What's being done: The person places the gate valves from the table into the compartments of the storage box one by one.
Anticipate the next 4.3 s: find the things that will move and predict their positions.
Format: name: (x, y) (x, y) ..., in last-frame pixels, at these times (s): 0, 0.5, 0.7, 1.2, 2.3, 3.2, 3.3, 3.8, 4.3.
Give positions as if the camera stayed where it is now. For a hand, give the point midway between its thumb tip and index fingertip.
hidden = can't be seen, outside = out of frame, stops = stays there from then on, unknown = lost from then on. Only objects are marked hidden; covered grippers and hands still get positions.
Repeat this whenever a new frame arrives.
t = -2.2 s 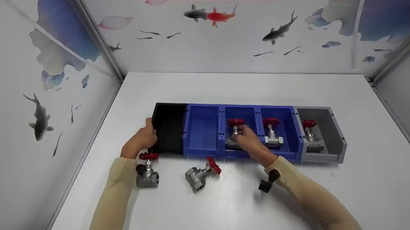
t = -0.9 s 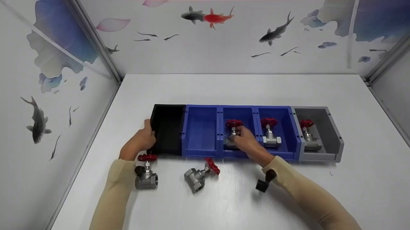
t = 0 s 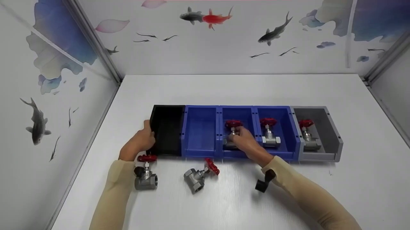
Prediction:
right hand: (234, 133) (235, 133) (235, 133) (236, 134) (237, 133) (236, 132) (236, 132) (236, 135) (239, 143)

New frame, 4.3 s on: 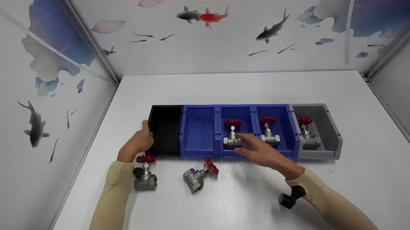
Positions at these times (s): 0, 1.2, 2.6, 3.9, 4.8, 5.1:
left hand: (155, 127) (155, 128) (155, 128) (155, 128) (150, 132) (152, 135)
right hand: (238, 143) (319, 118) (332, 122) stops

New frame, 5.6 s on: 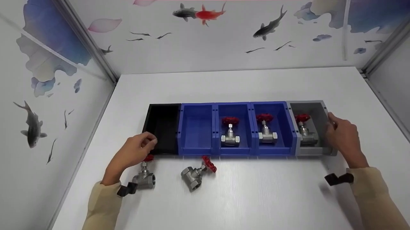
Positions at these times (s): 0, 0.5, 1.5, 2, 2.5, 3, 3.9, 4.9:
left hand: (161, 143) (179, 153) (198, 161) (203, 162) (208, 168) (208, 170) (206, 171) (201, 166)

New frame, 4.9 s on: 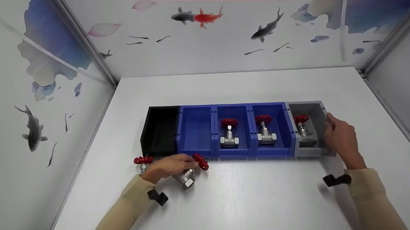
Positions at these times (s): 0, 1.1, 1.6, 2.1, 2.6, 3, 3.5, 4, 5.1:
steel gate valve with red handwheel: (191, 171) (195, 167) (196, 159) (199, 154) (200, 149) (199, 146) (197, 140) (197, 135) (200, 131)
left hand: (200, 168) (205, 162) (205, 155) (208, 150) (209, 145) (206, 142) (205, 136) (204, 130) (206, 125)

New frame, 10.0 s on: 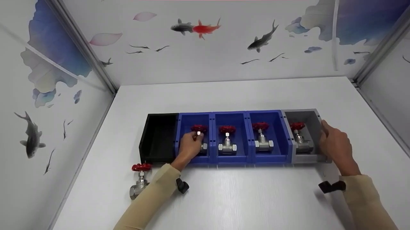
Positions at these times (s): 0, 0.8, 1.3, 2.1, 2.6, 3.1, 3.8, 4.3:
left hand: (206, 137) (205, 136) (205, 136) (202, 134) (202, 136) (198, 140) (183, 144) (169, 150)

